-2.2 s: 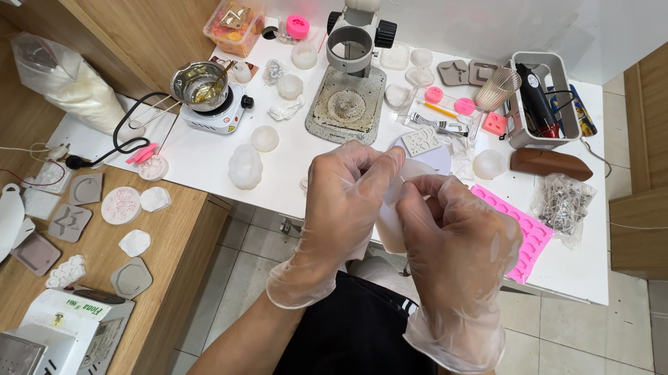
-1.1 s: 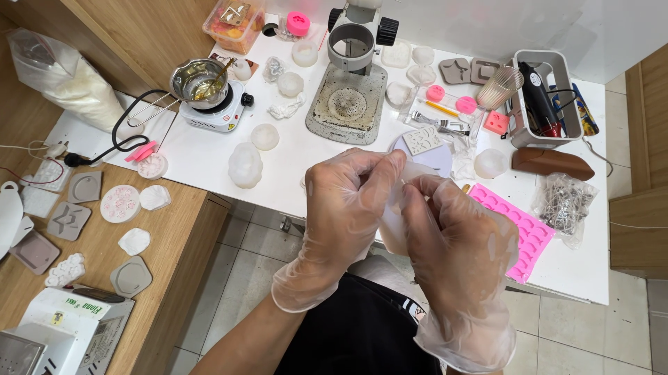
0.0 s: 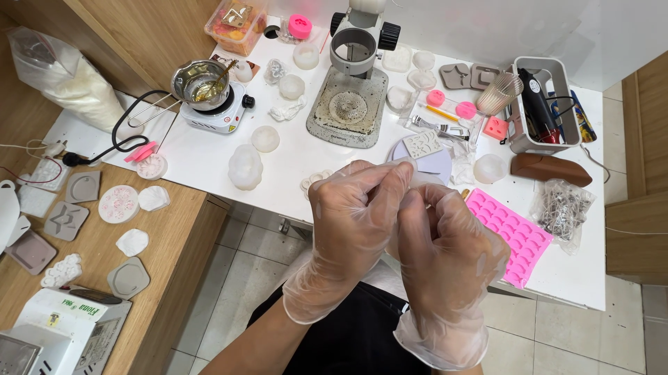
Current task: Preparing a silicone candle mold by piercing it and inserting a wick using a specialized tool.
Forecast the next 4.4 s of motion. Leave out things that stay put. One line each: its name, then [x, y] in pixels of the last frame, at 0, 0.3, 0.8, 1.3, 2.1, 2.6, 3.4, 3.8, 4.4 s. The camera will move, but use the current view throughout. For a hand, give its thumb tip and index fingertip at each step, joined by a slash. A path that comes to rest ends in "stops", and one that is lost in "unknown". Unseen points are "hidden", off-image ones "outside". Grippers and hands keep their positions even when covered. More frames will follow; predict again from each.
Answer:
left hand: [405, 171]/[406, 176] [404, 172]/[407, 174] [404, 177]/[408, 168] [402, 182]/[411, 165] [399, 175]/[408, 165] [402, 204]/[411, 176] [389, 197]/[402, 175] [393, 205]/[401, 167] [393, 175]/[392, 152]
right hand: [418, 197]/[420, 192] [417, 197]/[417, 194] [414, 194]/[416, 193] [410, 189]/[415, 190] [413, 200]/[419, 192] [419, 199]/[421, 197] [406, 201]/[415, 210] [408, 204]/[415, 211] [464, 204]/[468, 210]

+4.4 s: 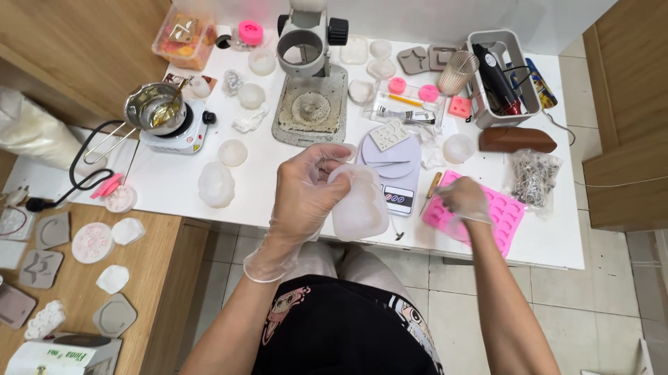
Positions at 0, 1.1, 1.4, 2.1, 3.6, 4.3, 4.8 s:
translucent white silicone candle mold: [359, 203] [365, 143] [356, 160] [397, 190] [368, 221] [369, 222] [357, 219]
wooden-handled needle tool: [432, 190] hidden hidden [506, 229] [459, 217] [424, 201] [420, 200]
white candle wick with metal tab: [394, 225] [409, 172] [402, 193] hidden [399, 231] [386, 251] [352, 267]
left hand: [351, 177]/[348, 156] [352, 118]/[352, 94] [340, 135]/[342, 111] [384, 162]/[392, 134] [369, 197]/[377, 181] [378, 203]/[375, 183] [372, 254]/[375, 186]
right hand: [438, 194]/[444, 199] outside unknown

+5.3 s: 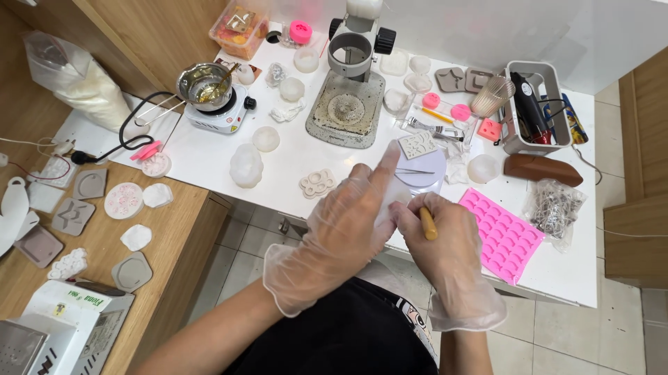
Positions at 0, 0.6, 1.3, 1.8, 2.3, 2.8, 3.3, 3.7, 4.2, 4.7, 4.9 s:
translucent white silicone candle mold: [390, 205] [387, 195] [392, 205] [394, 202] [399, 211] [381, 210] [386, 225] [383, 214] [385, 219] [385, 217] [394, 222]
wooden-handled needle tool: [427, 221] [471, 221] [463, 225] [465, 212] [493, 191] [476, 203] [479, 191] [474, 196] [470, 188] [477, 198] [478, 199]
white candle wick with metal tab: [383, 251] [387, 244] [356, 244] [367, 239] [347, 237] [346, 228] [343, 257] [349, 231] [343, 249] [342, 232] [367, 252]
left hand: [389, 212]/[389, 139] [405, 225]/[386, 156] [386, 165]/[405, 171] [397, 198]/[408, 158] [393, 212]/[436, 165] [364, 207]/[396, 169] [363, 229]/[422, 194] [364, 213]/[400, 176] [375, 230]/[408, 186] [365, 219]/[403, 173] [374, 222]/[405, 178]
right hand: [397, 209]/[408, 223] [425, 198]/[426, 200] [422, 201]/[421, 193] [414, 191]/[421, 185] [436, 184]/[442, 169] [431, 185]/[433, 179] [429, 190]/[437, 178] [424, 192]/[436, 177] [426, 191]/[435, 179] [430, 193]/[433, 181] [424, 206]/[438, 184]

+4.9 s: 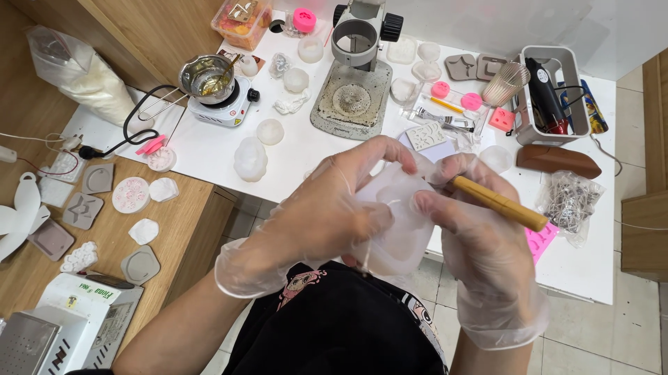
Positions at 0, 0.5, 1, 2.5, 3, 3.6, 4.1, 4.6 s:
translucent white silicone candle mold: [397, 219] [397, 220] [392, 227] [404, 222] [408, 227] [406, 226] [413, 177] [500, 61]
wooden-handled needle tool: [485, 196] [501, 197] [496, 190] [513, 276] [514, 289] [508, 285] [520, 233] outside
white candle wick with metal tab: [368, 250] [338, 226] [339, 258] [377, 255] [384, 265] [386, 267] [385, 213] [455, 154]
left hand: [375, 220]/[409, 173] [374, 223]/[418, 180] [389, 235]/[412, 185] [382, 224]/[409, 175] [385, 229]/[414, 180] [382, 225]/[411, 181] [391, 181]/[423, 124] [448, 76]/outside
right hand: [429, 203]/[444, 179] [449, 191]/[455, 181] [441, 187]/[446, 178] [442, 244]/[454, 240] [442, 245]/[456, 245] [438, 240]/[450, 243] [450, 194]/[463, 194] [552, 88]/[608, 99]

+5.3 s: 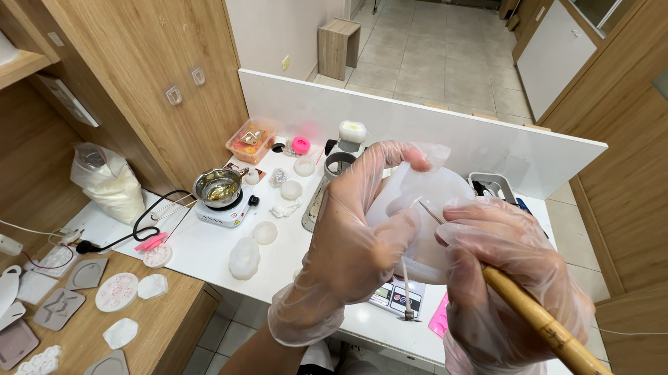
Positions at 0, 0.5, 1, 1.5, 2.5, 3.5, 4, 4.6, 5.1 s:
translucent white silicone candle mold: [420, 222] [415, 229] [410, 239] [409, 244] [405, 248] [406, 254] stops
wooden-handled needle tool: [514, 297] [505, 297] [511, 307] [507, 304] [506, 312] [499, 312] [489, 308] stops
white candle wick with metal tab: [404, 273] [401, 284] [387, 286] [385, 291] [374, 292] [376, 300] [377, 298] [381, 302] [383, 302]
left hand: [401, 224]/[424, 173] [399, 232]/[418, 184] [396, 242]/[412, 191] [394, 247]/[411, 197] [387, 251]/[404, 202] [391, 255]/[408, 208] [387, 256]/[403, 208] [391, 259]/[405, 212] [391, 259]/[407, 213]
right hand: [454, 241]/[475, 250] [439, 241]/[459, 255] [448, 260]/[465, 264] [442, 256]/[463, 262] [441, 260]/[459, 267] [436, 262]/[456, 268] [431, 262]/[442, 264] [438, 266]/[454, 274] [436, 264]/[450, 267]

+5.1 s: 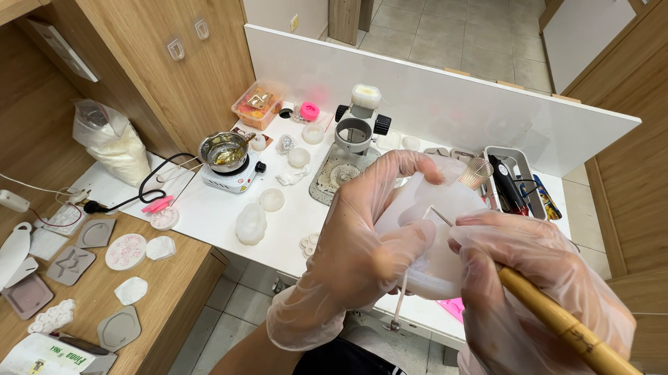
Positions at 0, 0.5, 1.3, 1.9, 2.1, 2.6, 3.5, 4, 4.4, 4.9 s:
translucent white silicone candle mold: [431, 232] [430, 232] [419, 238] [426, 249] [427, 259] [424, 278] [403, 257] [391, 237] [386, 229] [383, 224]
wooden-handled needle tool: [532, 298] [532, 300] [526, 302] [591, 283] [534, 258] [534, 248] [537, 263] [538, 280] [414, 232] [430, 234]
white candle wick with metal tab: [404, 283] [399, 280] [378, 258] [389, 281] [394, 295] [365, 310] [376, 285] [387, 289] [398, 284] [384, 273]
left hand: [416, 238]/[437, 187] [418, 234]/[434, 186] [402, 229]/[423, 190] [404, 248]/[426, 198] [406, 259]/[426, 210] [403, 286]/[457, 228] [381, 259]/[402, 219] [372, 237]/[380, 199] [384, 238]/[386, 205] [391, 232]/[395, 193]
right hand: [465, 244]/[482, 249] [472, 253]/[479, 253] [466, 255]/[463, 254] [545, 216]/[527, 205] [471, 232]/[453, 238] [471, 238]/[451, 236] [499, 214]/[470, 209] [506, 226]/[479, 225] [391, 241]/[387, 237] [397, 223]/[391, 220]

